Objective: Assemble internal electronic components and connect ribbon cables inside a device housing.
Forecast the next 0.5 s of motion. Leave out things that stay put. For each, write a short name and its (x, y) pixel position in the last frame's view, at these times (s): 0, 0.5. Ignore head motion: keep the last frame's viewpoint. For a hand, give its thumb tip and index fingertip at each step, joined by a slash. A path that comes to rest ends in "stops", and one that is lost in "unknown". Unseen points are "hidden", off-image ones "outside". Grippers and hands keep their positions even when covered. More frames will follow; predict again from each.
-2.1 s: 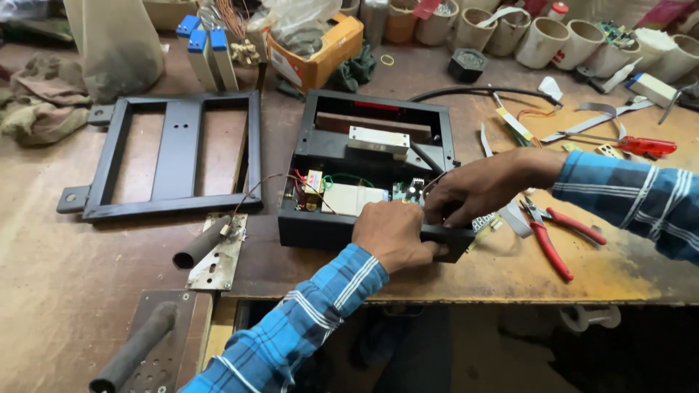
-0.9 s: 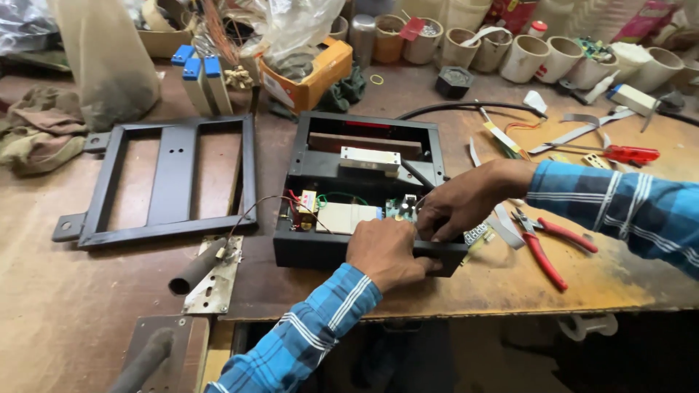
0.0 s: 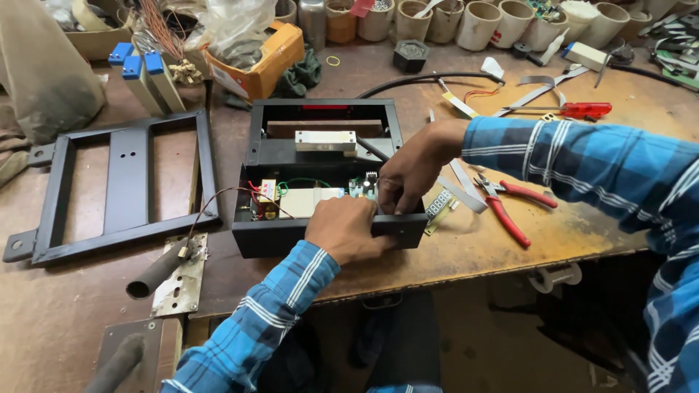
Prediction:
left hand: (383, 245)/(365, 230) (409, 237)/(369, 232)

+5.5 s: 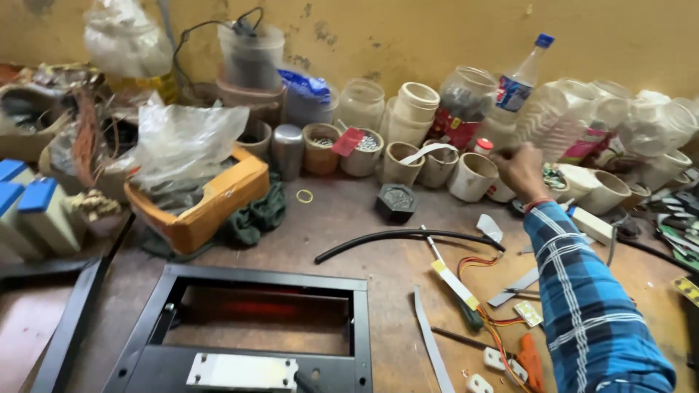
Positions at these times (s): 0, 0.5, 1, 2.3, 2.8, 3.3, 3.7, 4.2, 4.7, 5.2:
black metal device housing with electronics: hidden hidden (267, 384) outside outside outside outside outside outside outside
right hand: (496, 154)/(499, 151) (467, 156)/(483, 154) (480, 156)/(494, 159) outside outside outside outside outside outside outside

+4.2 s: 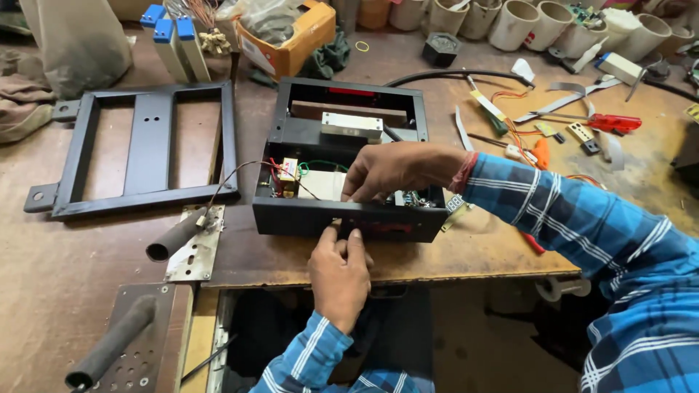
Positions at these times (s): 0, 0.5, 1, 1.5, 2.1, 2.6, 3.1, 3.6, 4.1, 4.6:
black metal device housing with electronics: (348, 160) (351, 160) (351, 161) (351, 163) (360, 167) (357, 148) (364, 165) (349, 171) stops
left hand: (361, 232)/(351, 219) (359, 229)/(350, 224) (356, 228)/(354, 229) (356, 225)/(356, 228) (362, 216)/(357, 220) (373, 201)/(363, 197) (364, 226)/(356, 225) (358, 234)/(354, 232) (355, 233)/(353, 232) (347, 235)/(359, 257)
right hand: (352, 206)/(347, 208) (361, 207)/(349, 208) (355, 211)/(347, 217) (354, 213)/(346, 218) (371, 179)/(363, 184) (373, 182)/(370, 180) (382, 164)/(373, 178) (356, 221)/(356, 224) (350, 219)/(358, 225) (346, 222)/(360, 227)

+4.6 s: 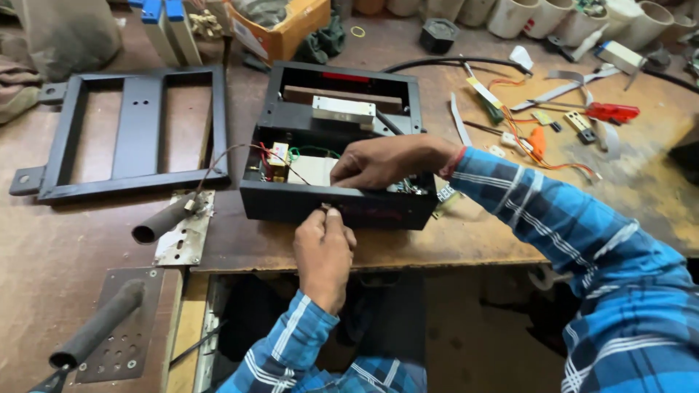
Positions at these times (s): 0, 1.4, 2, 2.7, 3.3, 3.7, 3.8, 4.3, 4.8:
black metal device housing with electronics: (340, 146) (340, 171) (339, 169) (337, 169) (338, 169) stops
left hand: (334, 209)/(346, 230) (342, 219)/(337, 230) (337, 220)/(334, 231) (336, 222)/(332, 233) (338, 222)/(332, 240) (345, 236)/(333, 238) (345, 235)/(333, 239) (349, 244)/(342, 243) (343, 247)/(332, 227)
right hand: (333, 195)/(347, 201) (335, 211)/(341, 219) (339, 212)/(342, 220) (326, 207)/(347, 211) (328, 203)/(343, 215) (328, 205)/(353, 215) (329, 192)/(353, 208) (380, 228)/(370, 211) (398, 243)/(383, 213)

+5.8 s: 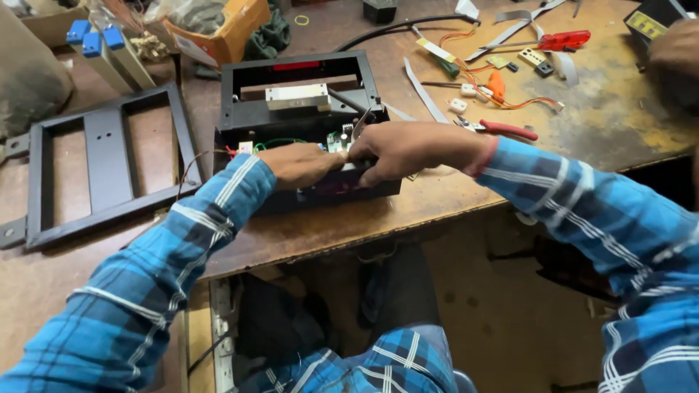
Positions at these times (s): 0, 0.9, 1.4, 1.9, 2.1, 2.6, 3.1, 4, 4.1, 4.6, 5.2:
black metal device housing with electronics: (305, 132) (301, 125) (299, 128) (300, 123) (299, 123) (297, 123) stops
red-handled screwdriver: (544, 42) (544, 42) (544, 42) (544, 42) (537, 45) (563, 21) (453, 227) (384, 249) (381, 248) stops
left hand: (343, 159)/(329, 175) (369, 141)/(345, 162) (358, 145)/(348, 170) (358, 145)/(344, 167) (356, 147)/(337, 174) (352, 151)/(330, 177) (319, 184)/(331, 159) (328, 183)/(327, 160) stops
right hand: (371, 190)/(357, 176) (491, 138)/(504, 123) (462, 177)/(465, 153) (529, 71)/(527, 49) (546, 57)/(542, 27) (545, 39)/(547, 35) (476, 249)/(472, 221) (394, 275)/(403, 245) (389, 275)/(403, 243) (388, 276)/(395, 248) (386, 274)/(390, 248)

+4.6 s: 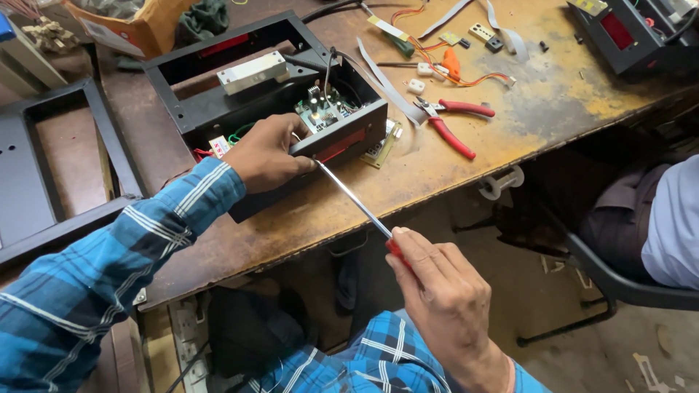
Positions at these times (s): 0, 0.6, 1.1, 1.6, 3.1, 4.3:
red-handled screwdriver: (383, 230) (385, 232) (383, 231) (382, 229) (391, 217) (363, 228)
right hand: (393, 258)/(398, 229) (392, 256)/(395, 230) (390, 256)/(394, 229) (392, 253)/(393, 226) (402, 233)/(403, 227) (397, 279)/(381, 231)

